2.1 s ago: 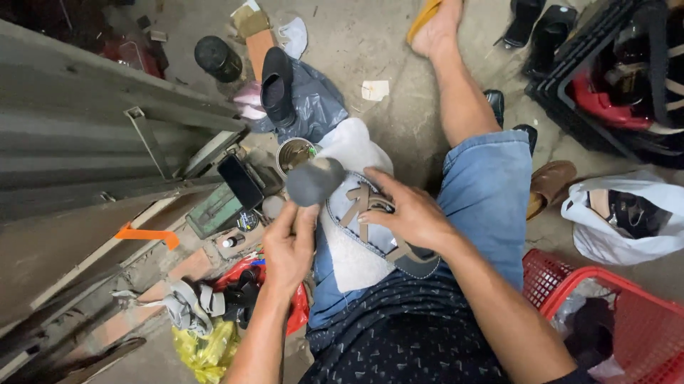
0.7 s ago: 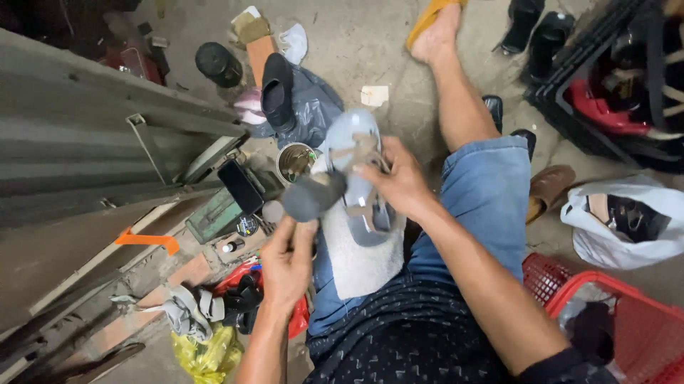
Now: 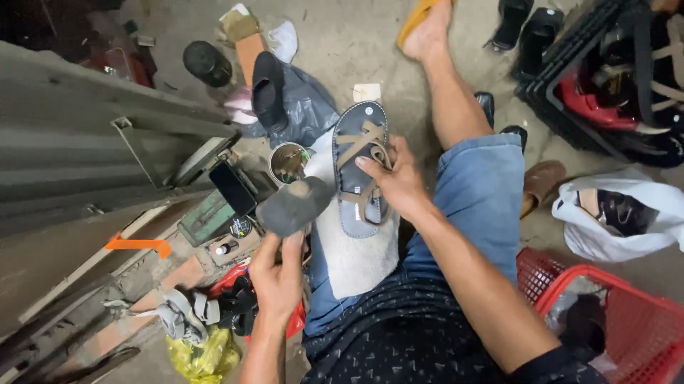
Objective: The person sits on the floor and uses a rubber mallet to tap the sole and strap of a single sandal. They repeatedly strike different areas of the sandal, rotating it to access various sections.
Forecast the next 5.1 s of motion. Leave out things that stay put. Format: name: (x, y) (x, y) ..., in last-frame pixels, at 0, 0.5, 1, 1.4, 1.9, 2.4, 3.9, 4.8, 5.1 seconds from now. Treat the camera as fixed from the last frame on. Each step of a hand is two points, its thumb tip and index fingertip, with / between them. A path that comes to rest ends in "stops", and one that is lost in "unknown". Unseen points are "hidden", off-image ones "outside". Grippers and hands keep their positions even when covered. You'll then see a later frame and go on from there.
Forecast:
rubber mallet with wooden handle: (294, 207) (316, 220) (315, 210) (318, 211) (315, 205) (286, 195) (306, 196) (293, 199) (301, 194)
black sandal with tan straps: (361, 169) (362, 168) (369, 160) (375, 158) (374, 182) (388, 209) (364, 206) (354, 193) (351, 188)
left hand: (295, 235)/(302, 246) (312, 250)/(318, 247) (316, 234)/(311, 218) (319, 233)/(310, 214) (306, 234)/(303, 230) (292, 225)/(297, 228) (310, 217)/(302, 199) (301, 223)/(295, 204) (304, 224)/(306, 242)
right hand: (359, 160)/(378, 144) (361, 159)/(380, 141) (369, 171)/(438, 122) (365, 230)/(328, 177) (359, 186)/(366, 157) (364, 196)/(376, 180) (352, 193)/(369, 158) (345, 177)/(377, 156) (337, 166)/(360, 147)

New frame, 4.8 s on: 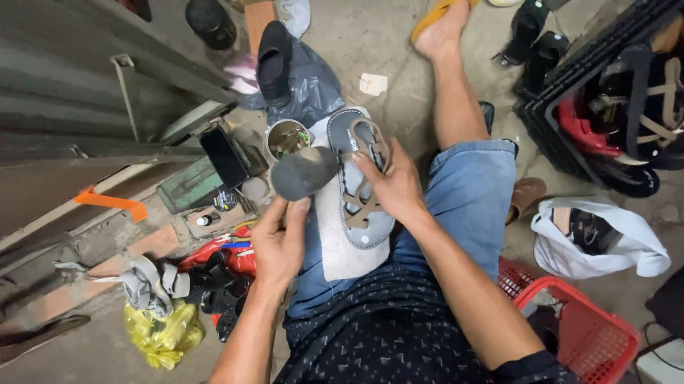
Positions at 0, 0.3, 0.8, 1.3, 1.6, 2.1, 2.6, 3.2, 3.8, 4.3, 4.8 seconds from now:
rubber mallet with wooden handle: (303, 173) (311, 170) (320, 177) (318, 178) (316, 168) (307, 177) (311, 178) (306, 213) (305, 205) (308, 179) (307, 181)
black sandal with tan straps: (360, 178) (359, 172) (362, 171) (361, 171) (358, 163) (359, 155) (363, 158) (367, 159) (358, 140) (381, 135) (384, 143)
left hand: (308, 199)/(304, 179) (310, 201)/(309, 219) (321, 200)/(321, 187) (320, 200)/(316, 182) (315, 191)/(312, 173) (306, 209)/(306, 222) (311, 206)/(314, 213) (305, 242)/(298, 265) (295, 236)/(301, 240) (314, 205)/(310, 196) (305, 211)/(310, 216)
right hand: (356, 159)/(387, 144) (351, 147)/(373, 133) (360, 175)/(396, 140) (349, 203)/(361, 199) (355, 184)/(367, 185) (355, 178)/(368, 179) (353, 197)/(364, 190) (361, 198)/(365, 184) (371, 143)/(372, 132) (383, 150)/(398, 140) (386, 159)/(401, 153)

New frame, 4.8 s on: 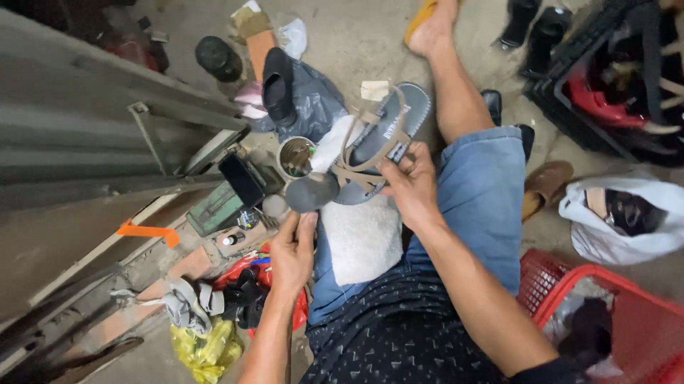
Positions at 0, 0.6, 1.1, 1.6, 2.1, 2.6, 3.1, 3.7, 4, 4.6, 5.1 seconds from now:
rubber mallet with wooden handle: (311, 192) (285, 199) (318, 202) (309, 202) (294, 202) (313, 162) (230, 195) (294, 177) (287, 180) (316, 185) (314, 185)
black sandal with tan straps: (378, 146) (377, 157) (376, 160) (375, 176) (400, 177) (447, 180) (400, 172) (370, 171) (364, 165) (358, 158) (352, 161)
left hand: (312, 221)/(318, 225) (287, 224)/(295, 234) (319, 227)/(318, 222) (313, 234)/(313, 231) (323, 229)/(309, 230) (334, 197)/(316, 181) (251, 219)/(241, 210) (296, 204)/(304, 207) (287, 204)/(309, 221) (316, 208)/(324, 215) (310, 206)/(321, 224)
right hand: (382, 162)/(397, 154) (381, 167)/(384, 160) (394, 177)/(410, 138) (417, 180)/(444, 157) (452, 191)/(466, 172) (481, 214)/(473, 193) (432, 213)/(427, 179) (395, 207)/(394, 174) (384, 204)/(391, 174) (394, 206)/(387, 155) (361, 185)/(367, 175)

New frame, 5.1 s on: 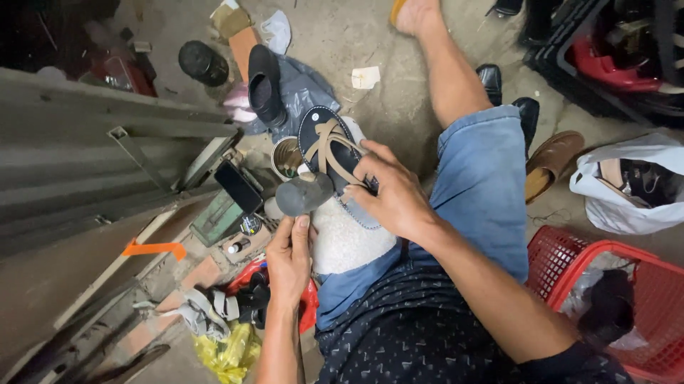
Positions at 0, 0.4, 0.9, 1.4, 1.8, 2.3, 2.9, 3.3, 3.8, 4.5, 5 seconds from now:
rubber mallet with wooden handle: (303, 194) (290, 188) (310, 199) (268, 185) (309, 195) (285, 200) (325, 204) (320, 193) (303, 194) (317, 184) (263, 191)
black sandal with tan straps: (340, 165) (347, 169) (344, 157) (344, 142) (347, 143) (351, 119) (369, 124) (372, 126) (344, 167) (343, 171) (342, 197)
left hand: (301, 216)/(316, 233) (290, 213)/(302, 228) (310, 223)/(315, 236) (283, 215)/(290, 226) (311, 220)/(313, 212) (291, 232)/(288, 220) (321, 235)/(326, 247) (316, 224)/(319, 228) (298, 226)/(302, 235) (319, 208)/(311, 191) (270, 224)/(280, 225)
right hand: (352, 190)/(357, 179) (354, 184)/(366, 171) (351, 178)/(368, 170) (346, 163)/(364, 155) (347, 169)/(364, 166) (346, 150)/(364, 144) (354, 157)/(375, 156) (347, 152)/(367, 151) (341, 192)/(361, 186) (339, 195)/(358, 188) (346, 211)/(356, 206)

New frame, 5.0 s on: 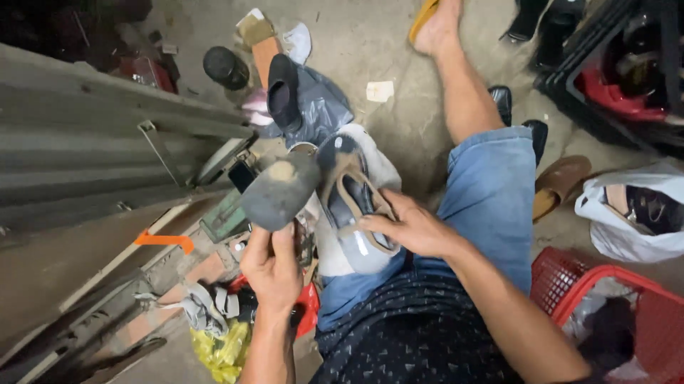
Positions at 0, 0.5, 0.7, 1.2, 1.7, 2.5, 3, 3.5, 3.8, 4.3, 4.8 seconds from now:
rubber mallet with wooden handle: (280, 191) (310, 175) (294, 165) (316, 166) (331, 158) (292, 199) (326, 231) (292, 298) (321, 263) (353, 223) (334, 222)
black sandal with tan straps: (354, 203) (357, 210) (361, 215) (368, 217) (369, 218) (359, 208) (359, 218) (335, 280) (360, 251) (384, 221) (366, 211)
left hand: (285, 223)/(294, 224) (308, 198)/(306, 188) (302, 194)/(312, 189) (318, 195)/(312, 177) (329, 184)/(320, 166) (296, 225)/(302, 220) (324, 259)/(330, 242) (316, 313)/(310, 304) (349, 272)/(325, 270) (364, 240)/(340, 212) (351, 234)/(323, 206)
right hand: (357, 216)/(367, 212) (360, 226)/(368, 212) (373, 228)/(377, 191) (382, 226)/(379, 191) (383, 225)/(377, 191) (374, 219)/(373, 189) (373, 231)/(371, 205) (357, 302)/(356, 274) (365, 268)/(371, 244) (375, 232)/(396, 209) (339, 193)/(361, 156)

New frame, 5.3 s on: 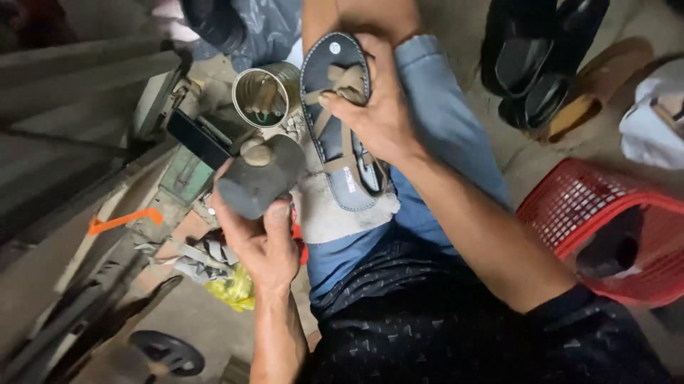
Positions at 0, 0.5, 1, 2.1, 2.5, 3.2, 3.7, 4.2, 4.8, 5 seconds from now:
rubber mallet with wooden handle: (261, 176) (300, 164) (268, 218) (276, 204) (286, 206) (244, 217) (271, 197) (265, 207) (268, 208) (290, 196)
black sandal with tan straps: (342, 122) (346, 122) (342, 131) (328, 146) (345, 137) (349, 180) (346, 194) (358, 185) (343, 181) (344, 183)
left hand: (276, 203)/(234, 167) (324, 179)/(312, 201) (283, 239)/(257, 218) (299, 220)/(284, 216) (307, 226)/(288, 220) (256, 237)/(206, 216) (284, 214)/(244, 185) (289, 222)/(239, 194) (282, 229)/(265, 212) (306, 223)/(290, 211)
right hand: (321, 100)/(347, 42) (321, 93)/(359, 33) (334, 97)/(372, 54) (341, 170)/(376, 119) (340, 190)/(295, 156) (334, 158)/(330, 141) (330, 241)/(302, 165) (325, 176)/(337, 147) (317, 165)/(336, 142) (315, 168)/(334, 141)

